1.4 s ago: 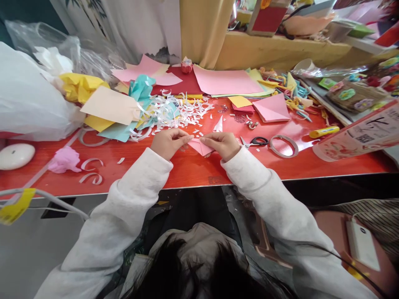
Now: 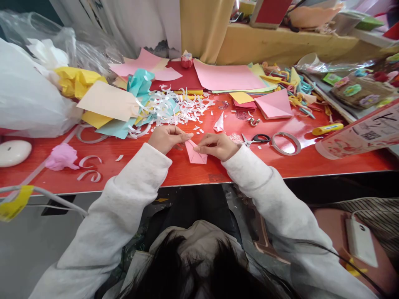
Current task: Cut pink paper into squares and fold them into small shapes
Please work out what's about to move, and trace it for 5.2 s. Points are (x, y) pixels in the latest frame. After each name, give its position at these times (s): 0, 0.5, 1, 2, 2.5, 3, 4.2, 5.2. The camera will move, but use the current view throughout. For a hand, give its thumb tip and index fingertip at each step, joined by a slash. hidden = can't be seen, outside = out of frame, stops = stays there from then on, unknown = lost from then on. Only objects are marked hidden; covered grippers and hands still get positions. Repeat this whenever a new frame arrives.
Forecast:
folded pink paper square: (196, 153) (195, 152) (197, 145) (201, 130) (200, 134) (196, 131) (195, 138) (194, 140)
left hand: (197, 135)/(187, 139) (192, 125)/(188, 137) (188, 123)/(188, 134) (207, 144)/(202, 137) (203, 139)/(196, 130) (197, 136)/(197, 133) (198, 135)/(194, 133) (194, 134)/(193, 130)
right hand: (195, 150)/(197, 152) (194, 152)/(199, 156) (195, 145)/(201, 149) (198, 135)/(209, 139) (204, 128)/(208, 132) (203, 136)/(204, 132) (200, 140)/(196, 137) (199, 132)/(196, 147)

